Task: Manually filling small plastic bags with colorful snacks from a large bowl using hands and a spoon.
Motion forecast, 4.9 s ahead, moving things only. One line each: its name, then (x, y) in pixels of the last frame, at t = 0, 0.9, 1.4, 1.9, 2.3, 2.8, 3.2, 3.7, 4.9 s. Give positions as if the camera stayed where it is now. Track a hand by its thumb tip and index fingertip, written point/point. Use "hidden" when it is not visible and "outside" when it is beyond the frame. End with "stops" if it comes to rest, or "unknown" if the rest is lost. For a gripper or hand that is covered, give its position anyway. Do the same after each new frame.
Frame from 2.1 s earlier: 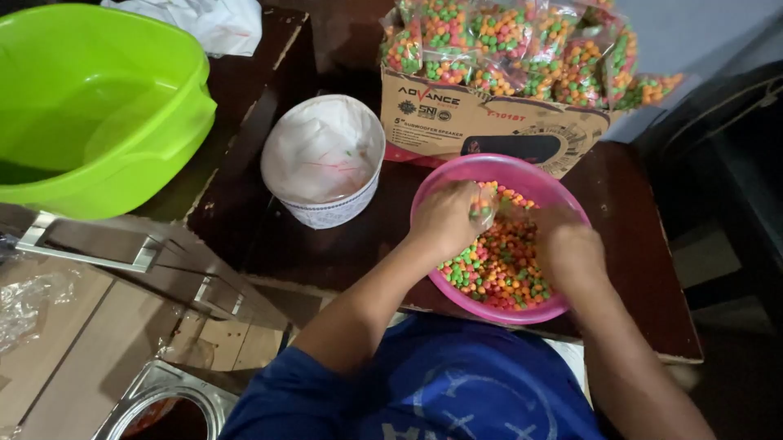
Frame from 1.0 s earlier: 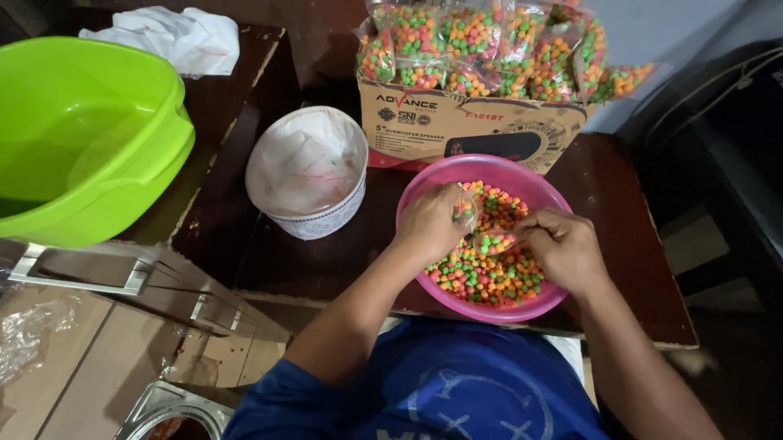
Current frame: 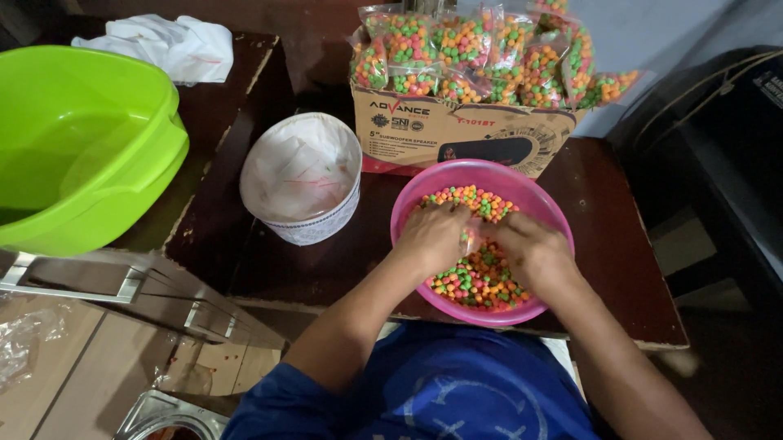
small clear plastic snack bag: (470, 237) (456, 206) (457, 207) (459, 215) (463, 235) stops
clear plastic spoon: (485, 230) (486, 247) (486, 256) (500, 229) (494, 225) (480, 229) (482, 225) (481, 228) (482, 233)
left hand: (468, 243)/(467, 228) (465, 223)/(453, 200) (463, 224)/(454, 201) (469, 227)/(455, 214) (471, 238)/(461, 225) (468, 248)/(462, 228) (471, 250)/(466, 227) (472, 253)/(467, 227) (469, 258)/(466, 233)
right hand: (502, 240)/(487, 239) (523, 240)/(522, 238) (506, 246)/(495, 242) (535, 228)/(519, 225) (527, 226)/(512, 221) (495, 237)/(474, 233) (506, 230)/(496, 238) (495, 229)/(482, 235) (493, 236)/(490, 246)

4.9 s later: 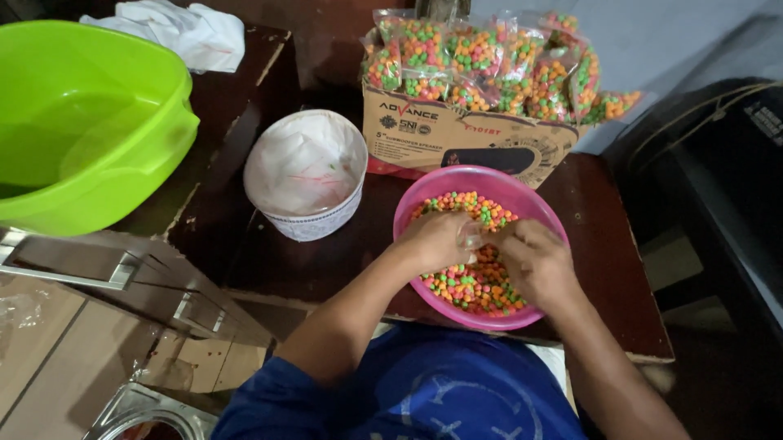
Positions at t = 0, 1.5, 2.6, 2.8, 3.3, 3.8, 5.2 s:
small clear plastic snack bag: (471, 238) (457, 203) (463, 228) (467, 237) (469, 240) (468, 235) (467, 229)
clear plastic spoon: (487, 238) (476, 259) (506, 228) (499, 232) (483, 227) (485, 229) (490, 227)
left hand: (473, 262)/(470, 237) (481, 222)/(469, 204) (467, 244)/(457, 225) (470, 248)/(460, 231) (470, 254)/(465, 230) (476, 261)/(465, 236) (473, 250)/(461, 229)
right hand: (498, 241)/(494, 252) (480, 261)/(473, 261) (541, 230)/(525, 225) (532, 230)/(517, 224) (511, 240)/(498, 238) (514, 234)/(504, 239) (527, 238)/(514, 240)

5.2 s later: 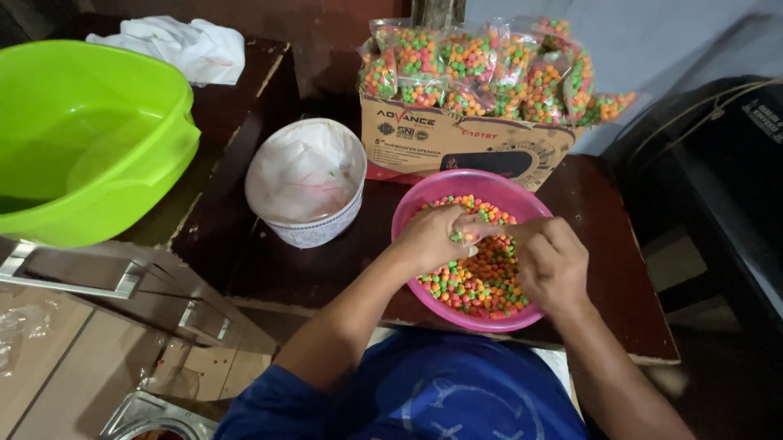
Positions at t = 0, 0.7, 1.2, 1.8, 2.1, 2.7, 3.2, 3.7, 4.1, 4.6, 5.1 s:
small clear plastic snack bag: (465, 232) (445, 203) (449, 207) (465, 239) (470, 240) (455, 213) (447, 206) (451, 208) (459, 223) (464, 235) (471, 240)
clear plastic spoon: (488, 230) (484, 246) (486, 256) (499, 233) (487, 232) (493, 232) (479, 259) (483, 257) (502, 235) (493, 222) hidden
left hand: (472, 253)/(460, 232) (465, 220)/(453, 192) (468, 222)/(456, 197) (466, 251)/(459, 235) (474, 265)/(467, 232) (475, 236)/(469, 207) (473, 226)/(462, 204) (471, 226)/(461, 203) (466, 244)/(458, 220) (468, 253)/(463, 227) (474, 261)/(482, 218)
right hand: (524, 240)/(511, 241) (510, 248)/(503, 249) (510, 249)/(495, 243) (531, 233)/(522, 227) (509, 237)/(498, 233) (522, 239)/(517, 231) (498, 263)/(491, 254) (499, 250)/(488, 245) (541, 236)/(527, 230) (531, 234)/(530, 241) (483, 249)/(478, 234)

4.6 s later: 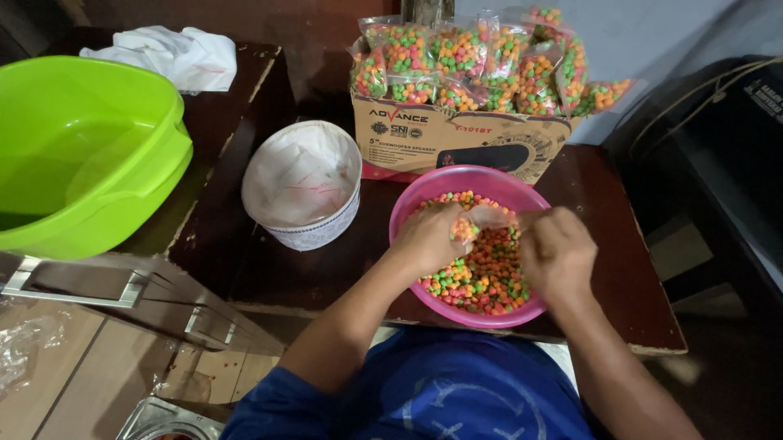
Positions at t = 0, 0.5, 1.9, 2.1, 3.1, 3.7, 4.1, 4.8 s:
small clear plastic snack bag: (464, 231) (470, 236) (469, 228) (468, 235) (468, 244) (469, 245) (478, 235) (476, 250)
left hand: (468, 249)/(462, 223) (474, 257)/(481, 213) (477, 246)/(470, 216) (471, 251)/(467, 219) (473, 247)/(474, 233) (475, 245)/(471, 241) (477, 259)/(471, 224) (473, 234)/(475, 234)
right hand: (531, 228)/(530, 234) (482, 245)/(477, 230) (478, 233)/(478, 225) (485, 233)/(482, 211) (481, 249)/(482, 243) (481, 241)/(482, 245) (491, 233)/(490, 222) (488, 237)/(490, 226)

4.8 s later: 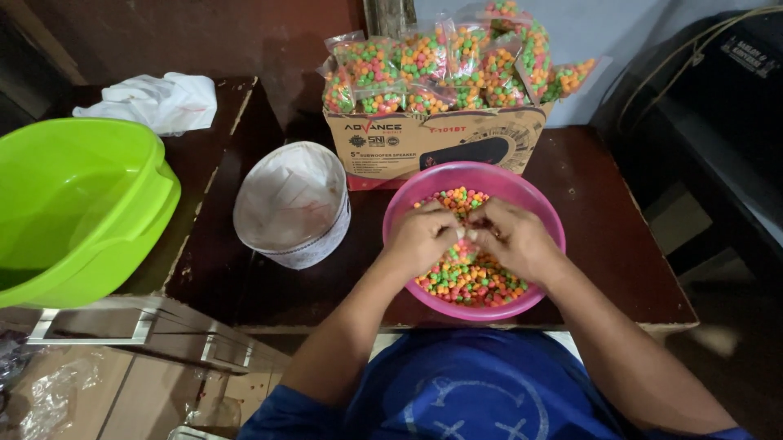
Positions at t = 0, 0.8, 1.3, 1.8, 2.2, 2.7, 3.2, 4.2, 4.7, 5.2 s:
small clear plastic snack bag: (461, 248) (462, 248) (467, 239) (463, 235) (459, 231) (461, 233) (461, 246) stops
left hand: (457, 233)/(459, 233) (459, 235)/(458, 235) (472, 260)/(465, 231) (469, 252)/(454, 225) (469, 251)/(455, 225) (470, 249)/(461, 216) (452, 232)/(452, 229) (453, 233)/(452, 228) (449, 229)/(445, 228) (443, 226)/(443, 223)

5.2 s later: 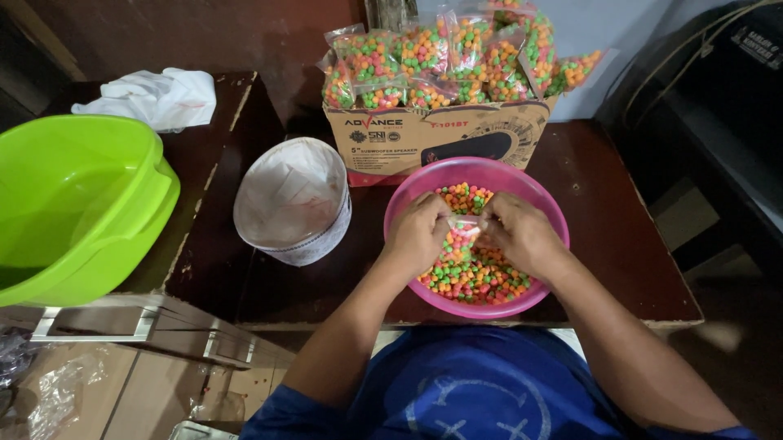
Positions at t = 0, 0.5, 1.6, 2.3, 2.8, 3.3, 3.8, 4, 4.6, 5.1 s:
small clear plastic snack bag: (461, 238) (461, 245) (464, 235) (461, 232) (460, 241) (504, 188) (468, 226) (387, 181) (416, 181) (520, 176)
pink bowl of colorful snacks: (477, 237) (477, 237) (477, 237) (477, 237) (477, 237) (477, 237) (477, 237) (472, 242) (458, 255) (450, 256)
left hand: (445, 223)/(445, 220) (453, 227)/(449, 225) (450, 224)/(448, 219) (449, 221)/(446, 220) (453, 221)/(453, 217) (444, 209)/(435, 198) (475, 237)/(461, 209) (392, 192)/(374, 179) (424, 200)/(401, 173) (455, 218)/(434, 181)
right hand: (481, 226)/(486, 221) (472, 232)/(479, 227) (481, 224)/(486, 221) (482, 222)/(488, 216) (474, 229)/(479, 211) (541, 187)/(541, 189) (491, 216)/(489, 213) (493, 221)/(492, 212) (499, 223)/(512, 205) (533, 185)/(541, 173)

